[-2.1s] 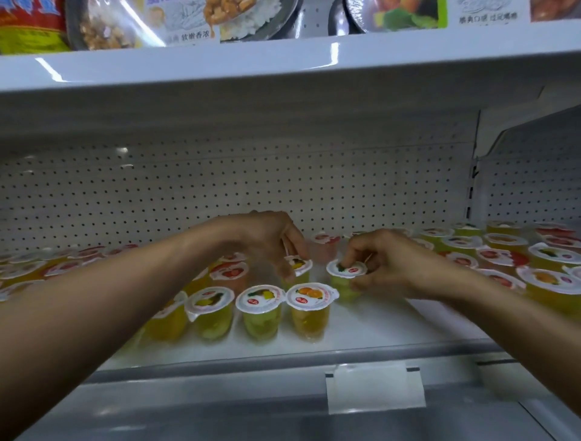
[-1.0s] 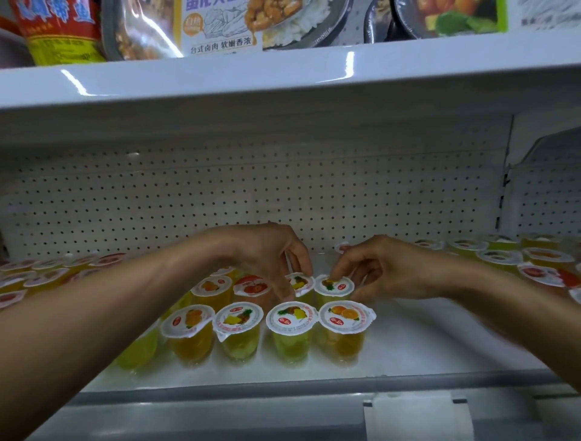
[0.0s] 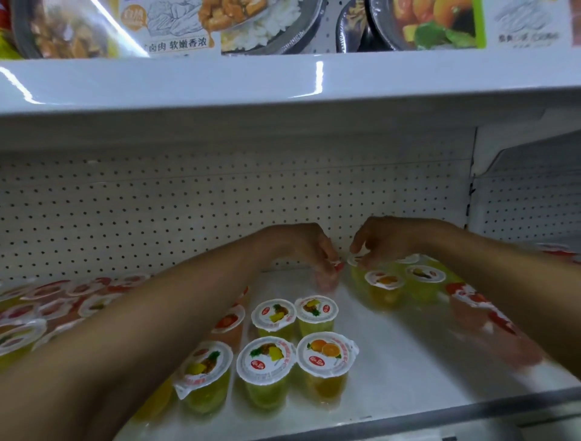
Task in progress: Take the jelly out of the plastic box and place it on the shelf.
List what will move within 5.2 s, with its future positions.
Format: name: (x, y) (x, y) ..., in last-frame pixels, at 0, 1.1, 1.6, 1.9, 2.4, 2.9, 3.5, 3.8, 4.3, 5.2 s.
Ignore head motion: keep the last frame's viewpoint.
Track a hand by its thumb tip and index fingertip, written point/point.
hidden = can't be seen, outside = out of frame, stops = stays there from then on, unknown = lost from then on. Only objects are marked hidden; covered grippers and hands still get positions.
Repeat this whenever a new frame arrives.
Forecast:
pink jelly cup: (329, 274) (269, 277) (272, 278) (277, 279) (277, 279) (277, 279) (277, 279) (277, 279) (277, 279) hidden
green jelly cup: (360, 267) (301, 275) (301, 274) (308, 273) stops
orange jelly cup: (384, 288) (384, 288) (384, 288) (384, 288) (379, 285) (275, 275) (272, 290) (279, 287) (273, 291) (273, 291)
green jelly cup: (424, 282) (424, 282) (424, 282) (424, 282) (421, 285) (335, 286) (312, 287) stops
left hand: (337, 276)/(336, 272) (265, 281)/(275, 264) (276, 281)/(281, 260) (368, 278)/(364, 269) (391, 293)/(382, 274) (285, 273)/(286, 258) (267, 299)/(273, 282) (276, 293)/(273, 286) (272, 285)/(270, 287) (300, 271)/(311, 266)
right hand: (356, 266)/(350, 251) (303, 275)/(296, 266) (304, 272)/(297, 258) (389, 268)/(374, 255) (422, 288)/(414, 270) (338, 285)/(328, 276) (312, 297)/(306, 286) (315, 294)/(307, 286) (313, 300)/(308, 288) (398, 271)/(377, 253)

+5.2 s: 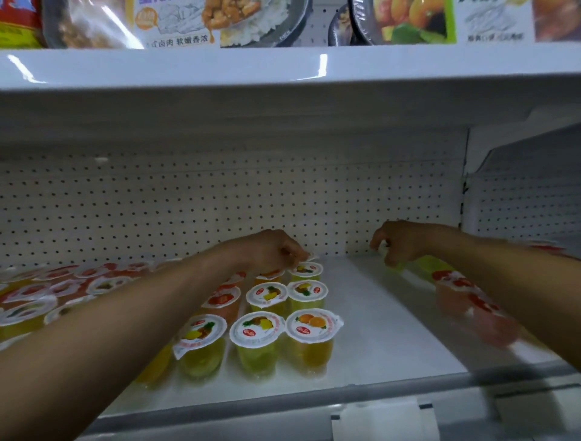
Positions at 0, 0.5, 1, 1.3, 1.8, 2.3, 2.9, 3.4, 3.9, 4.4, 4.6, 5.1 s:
green jelly cup: (392, 256) (338, 263) (333, 263) (336, 258) stops
pink jelly cup: (454, 291) (454, 291) (454, 291) (454, 291) (454, 291) (456, 299) (383, 294) (353, 287) (346, 283) (343, 279) (345, 272) (345, 272)
pink jelly cup: (496, 320) (496, 320) (496, 320) (496, 320) (496, 320) (497, 317) (454, 307) (413, 293) (396, 288) (382, 293) (376, 295) (360, 300)
left hand: (295, 259)/(306, 255) (296, 260)/(307, 258) (301, 259)/(310, 254) (313, 269)/(319, 267) (457, 294)/(456, 274) (482, 288)/(456, 270) (389, 289)/(394, 279) (362, 294)/(359, 267) (316, 264)/(320, 259) (313, 269)/(318, 278) (326, 258)/(317, 272) (316, 292)/(324, 286)
right hand: (390, 262)/(371, 246) (337, 267)/(329, 249) (330, 262)/(324, 239) (358, 270)/(349, 252) (492, 274)/(477, 261) (512, 322)/(488, 295) (461, 309)/(452, 287) (407, 296)/(411, 281) (377, 288)/(377, 264) (333, 276)/(332, 260) (357, 281)/(357, 240) (345, 306)/(350, 295)

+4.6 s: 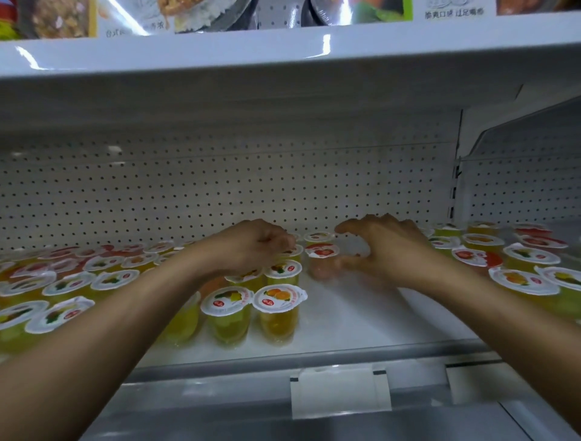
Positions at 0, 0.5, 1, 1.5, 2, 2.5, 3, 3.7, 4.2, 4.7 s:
pink jelly cup: (347, 273) (331, 277) (330, 272) stops
orange jelly cup: (524, 288) (524, 288) (524, 288) (524, 288) (506, 296) (363, 310) (338, 309) (342, 307) (338, 303) hidden
green jelly cup: (565, 287) (565, 287) (565, 287) (565, 287) (552, 292) (424, 303) (392, 302) (386, 304) stops
pink jelly cup: (474, 264) (474, 264) (474, 264) (474, 264) (474, 264) (474, 264) (474, 264) (474, 264) (458, 271) (375, 267)
left hand: (299, 237)/(294, 252) (287, 268)/(298, 264) (321, 256)/(323, 243) (560, 309)/(512, 260) (537, 298)/(491, 268) (385, 321)/(351, 297) (356, 318)/(337, 279) (387, 326)/(350, 264) (381, 325)/(358, 257) (411, 321)/(383, 278)
right hand: (329, 260)/(334, 221) (314, 282)/(322, 272) (350, 286)/(345, 249) (579, 300)/(569, 255) (567, 308)/(551, 278) (428, 318)/(419, 294) (398, 317)/(388, 294) (413, 299)/(400, 272) (477, 282)/(450, 272) (388, 278)/(384, 269)

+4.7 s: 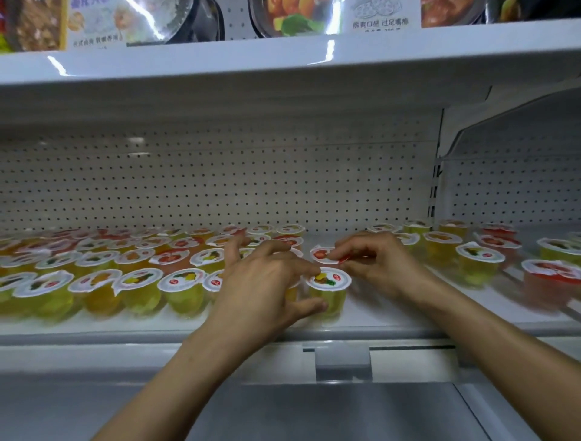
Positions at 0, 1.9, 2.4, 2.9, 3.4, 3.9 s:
green jelly cup: (383, 230) (330, 242) (324, 242) stops
green jelly cup: (406, 241) (370, 246) (358, 245) (325, 231) (321, 231) (319, 231)
left hand: (334, 305)/(325, 267) (321, 249)/(340, 237) (308, 249)/(328, 232) (291, 225)/(296, 220) (294, 230)/(298, 224) (368, 216)/(373, 208)
right hand: (336, 268)/(328, 259) (372, 251)/(361, 237) (358, 251)/(349, 236) (323, 239)/(317, 229) (327, 242)/(314, 227) (430, 229)/(433, 214)

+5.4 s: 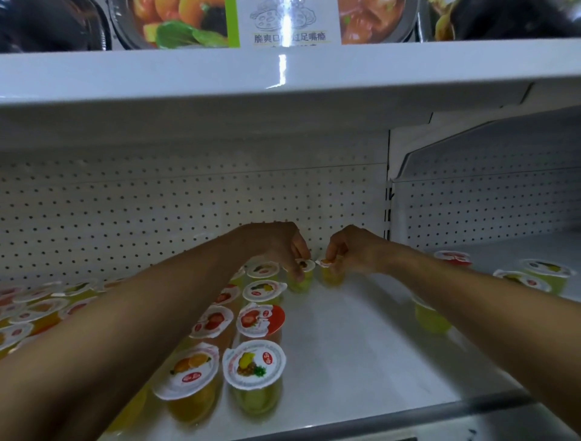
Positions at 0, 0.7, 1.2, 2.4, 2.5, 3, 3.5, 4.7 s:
green jelly cup: (432, 316) (432, 316) (440, 313) (307, 298) (306, 297) hidden hidden hidden
pink jelly cup: (508, 327) (508, 327) (483, 324) (341, 290) (339, 290) hidden hidden (339, 278)
orange jelly cup: (408, 260) (408, 260) (408, 260) (408, 260) (408, 260) (408, 260) (411, 268) (311, 324)
pink jelly cup: (454, 284) (454, 284) (454, 284) (454, 284) (454, 284) (450, 283) (449, 291) (354, 319)
left hand: (303, 280)/(310, 263) (415, 302)/(415, 280) (443, 322)/(439, 299) (316, 296)/(309, 278) (323, 296)/(312, 274) (416, 269)/(410, 232) (419, 268)/(415, 257) (323, 325)/(315, 296)
right hand: (327, 273)/(326, 260) (443, 270)/(432, 263) (496, 344)/(478, 317) (335, 291)/(331, 284) (343, 295)/(334, 280) (455, 291)/(452, 291) (446, 292)/(434, 286) (349, 323)/(355, 309)

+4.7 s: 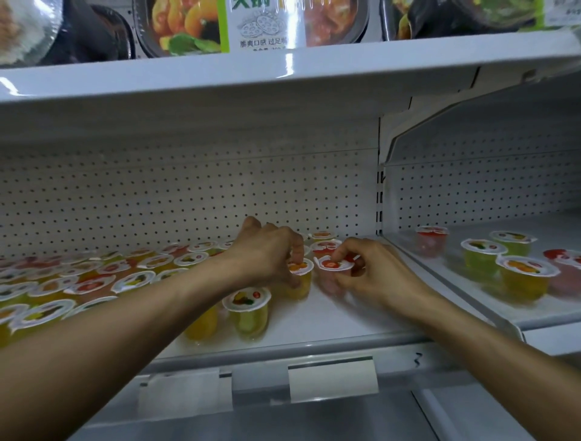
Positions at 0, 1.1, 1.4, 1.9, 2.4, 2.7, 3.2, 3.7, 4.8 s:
orange jelly cup: (526, 277) (526, 277) (526, 277) (521, 277) (402, 291) (329, 302) (300, 299) stops
pink jelly cup: (566, 270) (566, 270) (566, 270) (557, 273) (452, 281) (374, 298) (339, 295) hidden hidden
green jelly cup: (483, 257) (483, 257) (483, 257) (483, 257) (483, 257) (483, 257) (483, 257) (483, 257) (423, 269)
green jelly cup: (512, 244) (512, 244) (512, 244) (512, 244) (512, 244) (512, 244) (512, 244) (512, 244) (483, 260)
left hand: (307, 279)/(301, 256) (462, 295)/(448, 270) (570, 294)/(513, 247) (537, 280)/(501, 251) (420, 291)/(385, 265) (345, 316)/(311, 292) (310, 311)/(284, 290) (446, 282)/(430, 249) (434, 274)/(421, 247)
right hand: (327, 275)/(333, 266) (459, 286)/(449, 269) outside (556, 286)/(554, 258) (447, 295)/(450, 266) (371, 314)/(369, 284) (336, 308)/(333, 280) (425, 284)/(414, 260) (473, 272)/(475, 251)

